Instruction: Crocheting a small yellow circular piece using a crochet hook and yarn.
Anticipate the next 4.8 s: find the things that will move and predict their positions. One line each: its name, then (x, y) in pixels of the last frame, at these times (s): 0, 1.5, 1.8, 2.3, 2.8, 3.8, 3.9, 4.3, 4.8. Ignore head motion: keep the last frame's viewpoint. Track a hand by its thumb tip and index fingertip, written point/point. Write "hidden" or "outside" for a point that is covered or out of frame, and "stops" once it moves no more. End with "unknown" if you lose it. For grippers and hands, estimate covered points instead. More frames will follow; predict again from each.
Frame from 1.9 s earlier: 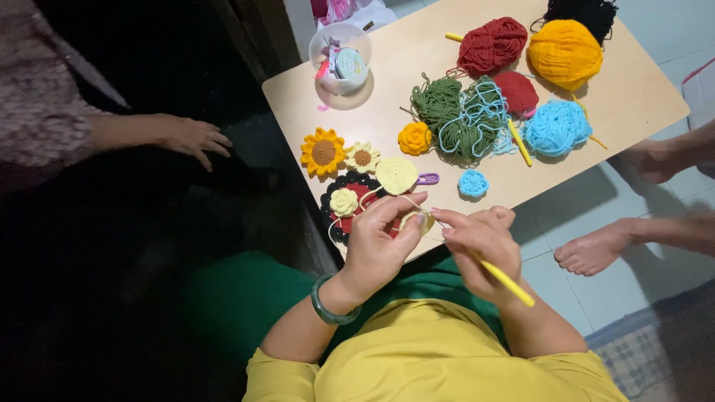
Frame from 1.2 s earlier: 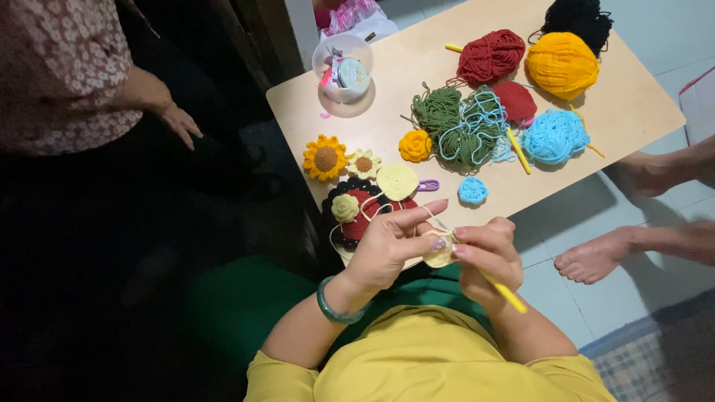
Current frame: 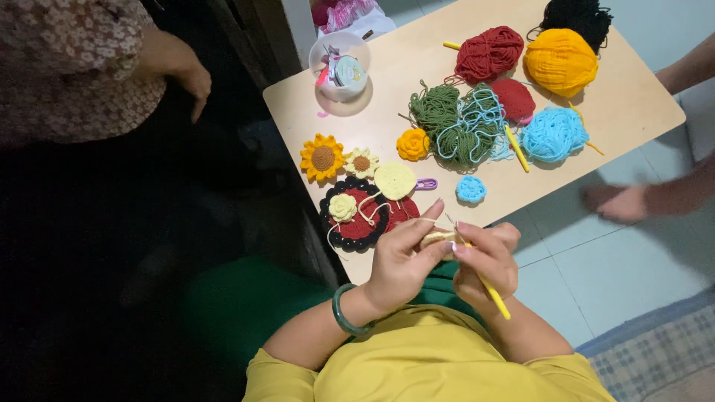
yellow-handled crochet hook: (479, 272) (506, 259) (514, 247) (487, 272) (505, 221) (477, 271) (478, 271) (512, 262) (506, 251)
pale yellow crochet circle in progress: (439, 242) (429, 249) (419, 252) (446, 242) (435, 252) (429, 230) (439, 243) (430, 248) (437, 252)
left hand: (450, 244)/(444, 209) (446, 246)/(442, 203) (442, 254)/(449, 221) (449, 241)/(453, 224) (439, 240)/(447, 229) (440, 230)/(440, 216) (443, 242)/(438, 202) (432, 246)/(441, 216) (448, 253)/(455, 223)
right hand: (464, 253)/(448, 258) (486, 256)/(473, 254) (496, 251)/(485, 249) (471, 255)/(453, 258) (489, 224)/(475, 226) (456, 241)/(443, 240) (460, 247)/(447, 248) (483, 257)/(469, 253) (490, 257)/(475, 251)

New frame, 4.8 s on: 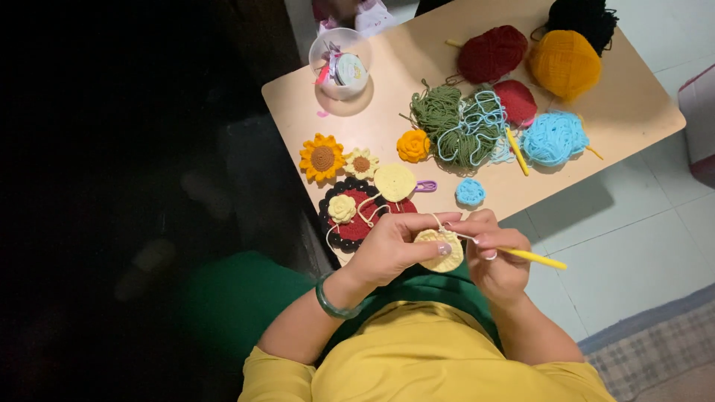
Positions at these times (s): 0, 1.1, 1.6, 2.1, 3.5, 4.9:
yellow-handled crochet hook: (508, 250) (513, 243) (522, 241) (514, 245) (502, 260) (502, 241)
left hand: (450, 252)/(457, 221) (443, 240)/(443, 190) (444, 251)/(458, 204) (444, 249)/(451, 201) (444, 247)/(449, 222) (447, 239)/(452, 218)
right hand: (491, 256)/(477, 249) (490, 243)/(478, 239) (504, 245)/(491, 246) (491, 245)/(481, 244) (475, 247)/(461, 248) (476, 237)/(468, 236)

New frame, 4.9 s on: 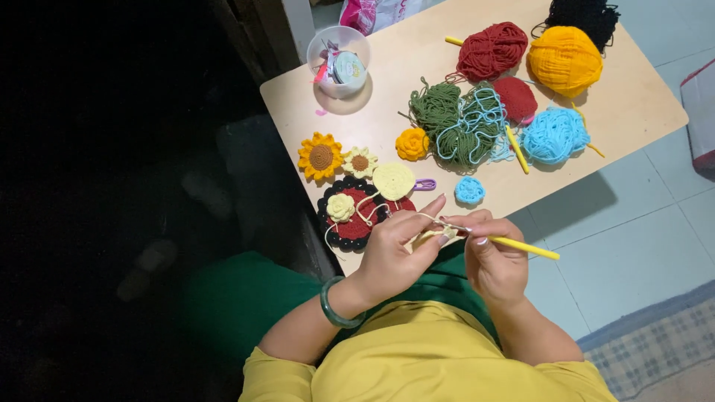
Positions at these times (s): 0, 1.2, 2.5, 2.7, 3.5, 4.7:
yellow-handled crochet hook: (500, 240) (507, 220) (490, 279) (510, 271) (515, 239) (513, 252)
pale yellow crochet circle in progress: (433, 237) (437, 243) (450, 249) (448, 255) (429, 237) (431, 246)
left hand: (444, 238)/(449, 218) (436, 231)/(441, 205) (454, 248)/(449, 204) (446, 254)/(447, 199) (439, 243)/(444, 201) (441, 249)/(443, 203)
right hand: (473, 236)/(466, 235) (490, 223)/(480, 226) (470, 250)/(457, 256) (481, 251)/(463, 259) (496, 240)/(483, 239) (495, 253)/(481, 251)

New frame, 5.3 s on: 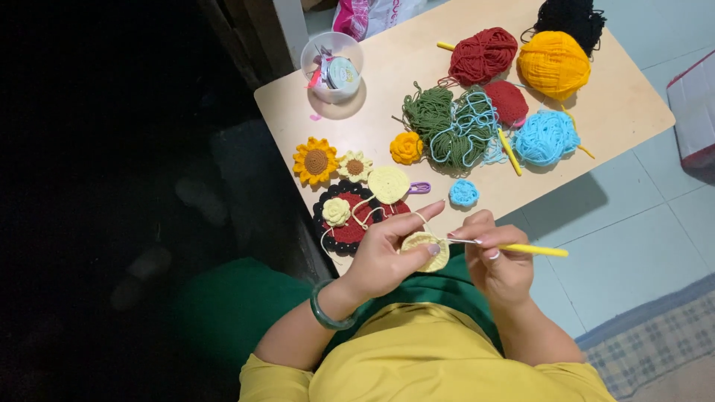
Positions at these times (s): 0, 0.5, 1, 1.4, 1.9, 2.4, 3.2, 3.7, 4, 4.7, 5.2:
yellow-handled crochet hook: (508, 247) (491, 291) (516, 255) (490, 242) (489, 265) (496, 227) (514, 253) (506, 261) (477, 273) (502, 271) (505, 252)
pale yellow crochet circle in progress: (425, 251) (438, 260) (419, 255) (424, 246) (431, 238) (436, 252) (430, 253) (431, 245) (437, 243) (424, 242) (421, 234)
left hand: (439, 253)/(441, 202) (450, 261)/(448, 216) (439, 259)/(440, 211) (441, 248)/(444, 213) (436, 239)/(439, 227) (435, 247)/(437, 220) (428, 243)/(434, 241) (437, 241)/(434, 201) (444, 240)/(435, 197) (428, 239)/(434, 228) (425, 230)/(433, 220)
right hand: (490, 250)/(476, 249) (468, 280)/(453, 279) (498, 262)/(483, 259) (473, 239)/(462, 239) (465, 241)/(447, 250) (485, 228)/(474, 229) (479, 247)/(467, 250) (471, 242)/(459, 245) (462, 247)/(442, 248) (470, 251)/(456, 252) (472, 243)/(461, 241)

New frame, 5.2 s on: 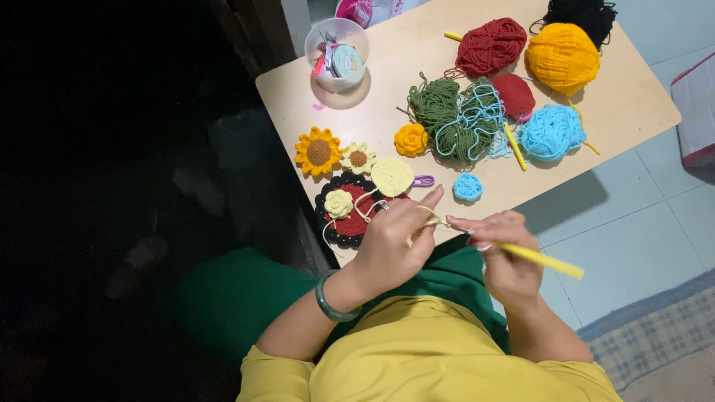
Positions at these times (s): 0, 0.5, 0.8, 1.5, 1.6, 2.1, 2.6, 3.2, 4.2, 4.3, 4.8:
yellow-handled crochet hook: (514, 249) (511, 254) (503, 250) (502, 261) (503, 247) (516, 255) (523, 246) (482, 284) (494, 229) (496, 240) (513, 245)
pale yellow crochet circle in progress: (428, 229) (435, 240) (434, 240) (444, 252) (438, 248) (433, 254) (435, 257) (440, 249) (419, 239) (426, 237) (453, 249)
left hand: (432, 225)/(442, 215) (451, 243)/(451, 202) (454, 245)/(455, 215) (454, 250)/(453, 206) (446, 247)/(445, 202) (444, 252)/(448, 206) (450, 255)/(459, 209) (455, 247)/(451, 207) (443, 242)/(449, 221) (440, 235)/(444, 208) (450, 237)/(458, 226)
right hand: (480, 239)/(469, 237) (490, 255)/(478, 248) (480, 248)/(470, 245) (471, 258)/(463, 255) (486, 249)/(476, 245) (500, 263)/(486, 258) (513, 252)/(497, 249) (463, 261)/(447, 266) (485, 231)/(474, 230) (476, 240)/(465, 237) (498, 244)/(486, 245)

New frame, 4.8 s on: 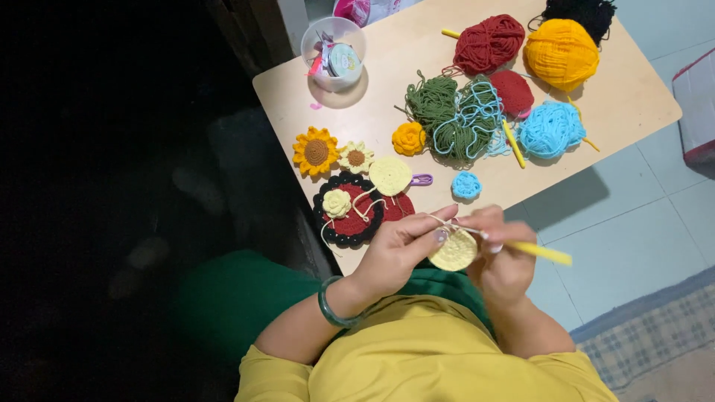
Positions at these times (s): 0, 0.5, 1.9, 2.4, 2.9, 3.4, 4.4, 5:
yellow-handled crochet hook: (512, 242) (503, 219) (483, 284) (491, 280) (516, 267) (513, 242) (492, 240) (496, 249)
pale yellow crochet circle in progress: (451, 248) (437, 251) (431, 232) (447, 250) (428, 247) (431, 243) (422, 246) (431, 244)
left hand: (447, 235)/(455, 224) (439, 233)/(446, 224) (438, 229)/(434, 215) (453, 249)/(450, 209) (433, 245)/(438, 206) (447, 247)/(450, 219) (435, 241)/(438, 204) (439, 243)/(431, 197)
right hand: (496, 242)/(485, 243) (494, 222)/(478, 226) (463, 254)/(446, 252) (464, 251)/(455, 260) (485, 251)/(469, 253) (500, 246)/(487, 242) (480, 240)/(466, 235) (477, 249)/(467, 248)

